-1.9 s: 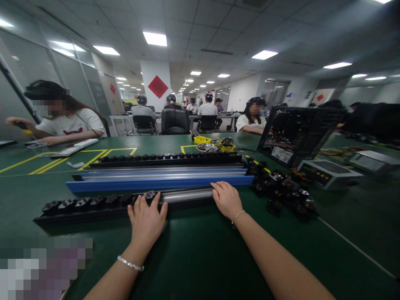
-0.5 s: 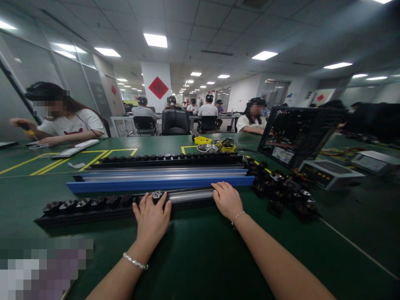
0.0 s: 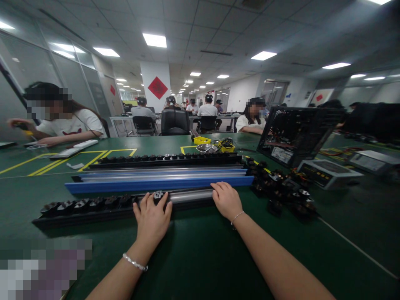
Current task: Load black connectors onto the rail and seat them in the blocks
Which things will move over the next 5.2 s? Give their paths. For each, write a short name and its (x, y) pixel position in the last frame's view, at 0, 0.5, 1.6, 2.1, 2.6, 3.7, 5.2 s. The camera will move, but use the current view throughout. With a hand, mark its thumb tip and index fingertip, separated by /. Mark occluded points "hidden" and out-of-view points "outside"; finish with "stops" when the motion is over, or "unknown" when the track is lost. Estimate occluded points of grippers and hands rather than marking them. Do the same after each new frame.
black connector with metal contacts: (158, 196) (159, 196) (162, 195) (165, 195) (166, 195) (169, 194) (175, 195)
left hand: (168, 203)/(166, 193) (169, 203)/(166, 193) (172, 204)/(169, 193) (174, 204)/(171, 194) (174, 205)/(172, 194) (175, 207)/(176, 195) (179, 211)/(179, 198)

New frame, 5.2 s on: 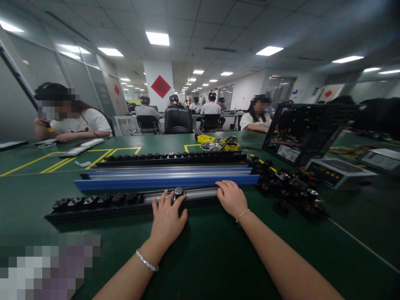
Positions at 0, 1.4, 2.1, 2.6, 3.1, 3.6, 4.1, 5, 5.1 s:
black connector with metal contacts: (179, 193) (186, 193) (191, 192) (193, 192) (195, 193) (197, 192) (200, 192) stops
right hand: (220, 188)/(216, 183) (219, 189)/(216, 182) (188, 196)/(192, 186) (190, 195)/(193, 186) (193, 193)/(194, 186) (195, 193)/(197, 186) (198, 193)/(200, 186) (201, 193)/(202, 185) unknown

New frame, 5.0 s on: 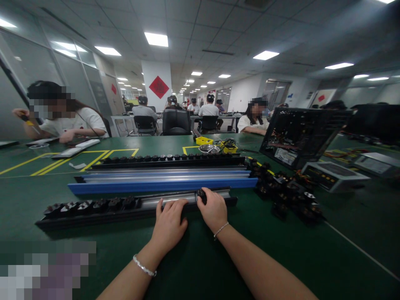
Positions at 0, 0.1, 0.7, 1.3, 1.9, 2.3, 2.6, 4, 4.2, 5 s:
black connector with metal contacts: (201, 195) (202, 195) (205, 195) (208, 194) (209, 194) (212, 193) (213, 193) (219, 191) stops

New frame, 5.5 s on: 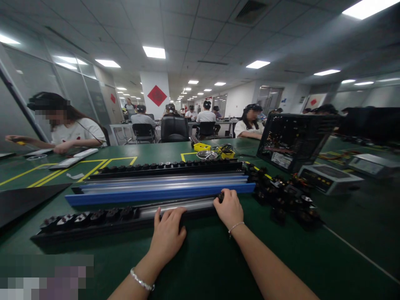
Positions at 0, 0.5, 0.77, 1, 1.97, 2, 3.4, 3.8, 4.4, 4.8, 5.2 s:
black connector with metal contacts: (221, 197) (221, 197) (222, 197) (223, 197) (224, 196) (224, 196) (231, 194) (240, 192) hidden hidden hidden
left hand: (180, 226)/(187, 210) (181, 226)/(187, 210) (180, 225)/(186, 210) (173, 215)/(173, 205) (164, 211)/(158, 202) stops
right hand: (219, 197)/(222, 193) (219, 198)/(223, 191) (219, 198)/(222, 195) (220, 198)/(222, 195) (222, 197)/(224, 194) (222, 197)/(224, 194) (231, 196)/(232, 191) (239, 194)/(241, 189) (269, 192)/(270, 185) (268, 192)/(266, 186) (229, 190)/(228, 181)

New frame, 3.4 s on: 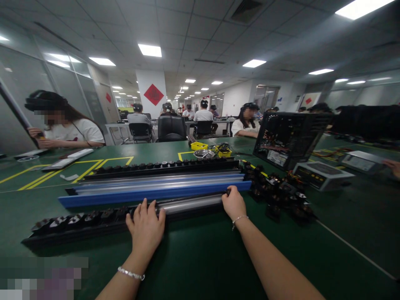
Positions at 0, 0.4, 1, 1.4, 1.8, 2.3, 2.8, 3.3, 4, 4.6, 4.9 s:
black connector with metal contacts: (227, 193) (236, 190) hidden hidden hidden hidden hidden hidden hidden hidden hidden
left hand: (160, 210)/(154, 202) (160, 210)/(154, 202) (160, 210)/(154, 202) (160, 210)/(154, 202) (160, 209)/(154, 202) (140, 206)/(133, 201) (140, 207)/(135, 203) (141, 207)/(134, 203) (146, 208)/(138, 203) (148, 208)/(141, 202) unknown
right hand: (227, 194)/(228, 189) (235, 192)/(237, 187) (264, 189)/(265, 183) (263, 189)/(261, 184) (225, 189)/(225, 180) (212, 197)/(209, 190) stops

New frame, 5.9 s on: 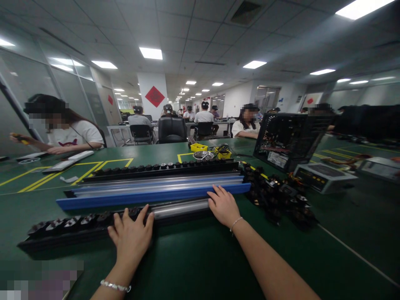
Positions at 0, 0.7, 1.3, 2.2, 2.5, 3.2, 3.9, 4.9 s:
black connector with metal contacts: (134, 213) (135, 213) (139, 212) (145, 210) (149, 209) (159, 207) (160, 208) (170, 206)
left hand: (150, 213)/(144, 207) (149, 213)/(143, 206) (152, 213)/(147, 206) (159, 213)/(154, 204) (162, 215)/(158, 204) (169, 219)/(166, 206) (171, 225)/(167, 208) (174, 226)/(174, 211)

